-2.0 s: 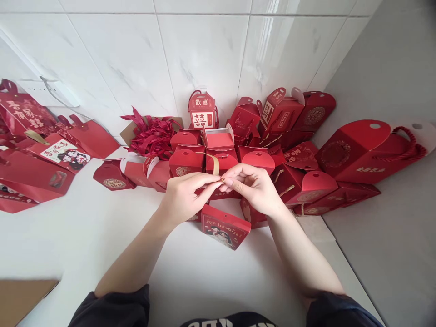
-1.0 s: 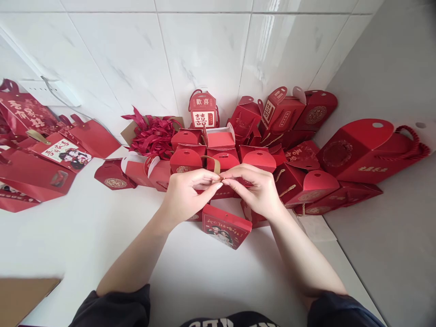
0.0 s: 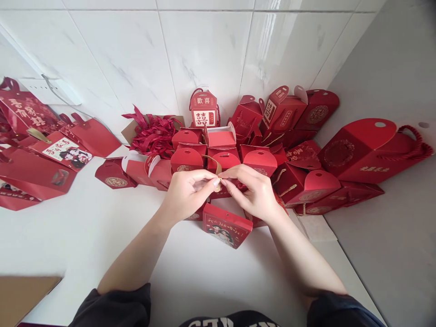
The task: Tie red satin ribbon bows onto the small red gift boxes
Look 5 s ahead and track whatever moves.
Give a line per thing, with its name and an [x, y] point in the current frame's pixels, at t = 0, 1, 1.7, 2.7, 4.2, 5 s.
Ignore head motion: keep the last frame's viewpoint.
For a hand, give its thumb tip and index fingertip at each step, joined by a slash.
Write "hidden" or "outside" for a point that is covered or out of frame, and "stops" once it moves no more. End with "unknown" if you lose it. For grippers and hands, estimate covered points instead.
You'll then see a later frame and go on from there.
gold ribbon handle strap: [216, 163] [213, 162] [216, 169] [212, 163] [221, 167] [252, 159]
left hand: [219, 182]/[223, 185] [220, 182]/[221, 182] [221, 198]/[219, 200] [217, 184]/[218, 187] [222, 183]/[214, 150] [216, 209]/[222, 217]
right hand: [227, 183]/[219, 181] [226, 181]/[218, 179] [223, 198]/[224, 205] [226, 189]/[223, 184] [234, 176]/[229, 180] [251, 173]/[252, 176]

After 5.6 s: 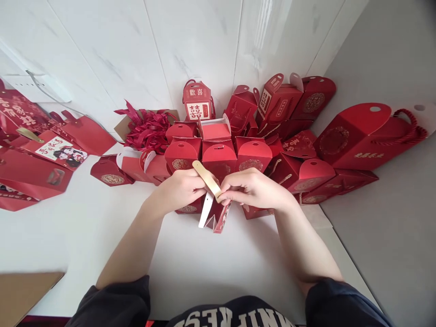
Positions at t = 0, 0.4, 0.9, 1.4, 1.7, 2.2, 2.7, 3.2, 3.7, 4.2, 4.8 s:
small red gift box with cartoon wedding couple: [217, 210] [216, 207] [222, 206] [223, 198] [222, 197] [222, 199] [223, 198] [224, 198] [223, 203] stops
gold ribbon handle strap: [207, 179] [217, 177] [239, 146] [230, 152] [226, 160] [229, 162] [223, 162] [219, 161] [217, 156] [222, 157] [224, 156]
left hand: [208, 186]/[214, 191] [200, 184]/[205, 192] [212, 195]/[214, 196] [220, 186]/[221, 170] [219, 187]/[222, 176] [220, 188]/[222, 189] [219, 179]/[223, 181] [225, 182]/[226, 182] [220, 173]/[221, 178] [220, 175]/[220, 181] [224, 178]/[224, 180]
right hand: [223, 199]/[223, 203] [233, 195]/[234, 200] [238, 171]/[240, 174] [233, 175]/[234, 180] [232, 176]/[230, 179] [235, 174]/[236, 182] [227, 174]/[226, 176] [228, 173]/[231, 174] [231, 182]/[233, 181] [230, 183]/[230, 183] [228, 184]/[230, 183]

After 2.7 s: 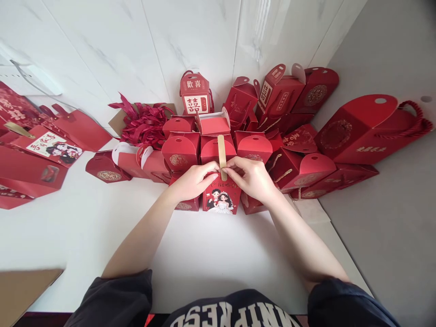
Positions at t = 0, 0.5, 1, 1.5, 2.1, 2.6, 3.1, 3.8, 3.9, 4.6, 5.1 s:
gold ribbon handle strap: [222, 157] [218, 156] [216, 152] [221, 153] [223, 151] [218, 148] [214, 149] [213, 145] [217, 146] [222, 149] [228, 152]
left hand: [218, 175]/[222, 177] [224, 178]/[225, 178] [219, 168]/[219, 174] [219, 171]/[218, 177] [223, 174]/[223, 176] [217, 173]/[222, 174] [218, 172]/[218, 172] [219, 174]/[220, 169] [220, 174]/[221, 168] [223, 175]/[222, 167] [225, 178]/[221, 163]
right hand: [226, 170]/[225, 172] [227, 168]/[230, 169] [230, 178]/[232, 177] [228, 179]/[229, 179] [227, 180]/[229, 179] [227, 175]/[230, 174] stops

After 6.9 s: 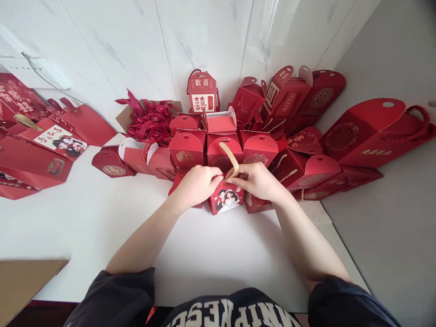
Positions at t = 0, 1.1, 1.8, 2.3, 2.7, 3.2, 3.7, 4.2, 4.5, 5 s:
small red gift box with cartoon wedding couple: [225, 195] [226, 197] [226, 210] [227, 209] stops
gold ribbon handle strap: [232, 159] [232, 160] [225, 186] [226, 186] [224, 187] stops
left hand: [220, 176]/[220, 186] [230, 185]/[225, 188] [218, 198]/[222, 198] [218, 197]/[224, 195] [218, 197]/[222, 197] [218, 195]/[221, 194] [221, 196]/[221, 195] [221, 195]/[221, 194] [224, 196]/[220, 190] [225, 194]/[222, 193]
right hand: [229, 180]/[228, 184] [232, 181]/[234, 181] [233, 183]/[231, 187] [231, 181]/[231, 187] [235, 187]/[232, 190] stops

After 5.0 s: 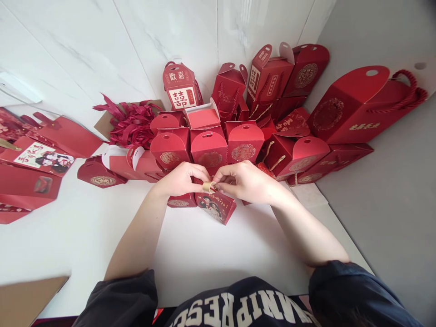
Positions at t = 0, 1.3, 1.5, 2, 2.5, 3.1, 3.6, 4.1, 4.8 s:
gold ribbon handle strap: [208, 187] [216, 178] [219, 177] [219, 184] [215, 183] [211, 188] [212, 185] [214, 182] [211, 189]
right hand: [220, 185]/[215, 190] [219, 189]/[219, 184] [219, 183]/[219, 184] [227, 182]/[221, 188] [221, 183]/[223, 185] [225, 184]/[216, 189] [222, 184]/[219, 190] [222, 181]/[228, 191] [221, 189]/[217, 192]

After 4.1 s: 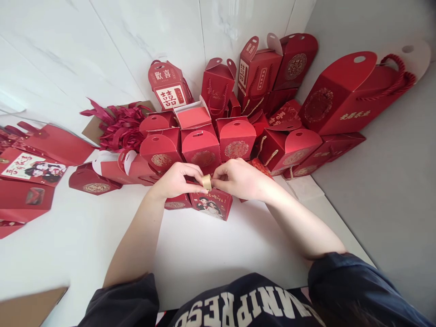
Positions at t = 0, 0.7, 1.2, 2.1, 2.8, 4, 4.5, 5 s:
small red gift box with cartoon wedding couple: [212, 203] [213, 206] [214, 206] [209, 198] [209, 199] [206, 190] stops
gold ribbon handle strap: [206, 183] [204, 190] [204, 194] [198, 170] [205, 170] [206, 161] stops
left hand: [208, 194]/[203, 190] [206, 194]/[206, 194] [208, 196]/[207, 195] [206, 184]/[205, 187] [210, 182]/[207, 187] [205, 171]/[204, 179] stops
right hand: [215, 181]/[221, 191] [214, 189]/[211, 193] [215, 192]/[213, 196] [211, 180]/[212, 183] [210, 177]/[213, 181] [213, 171]/[213, 175] [210, 174]/[214, 176] [212, 175]/[215, 177]

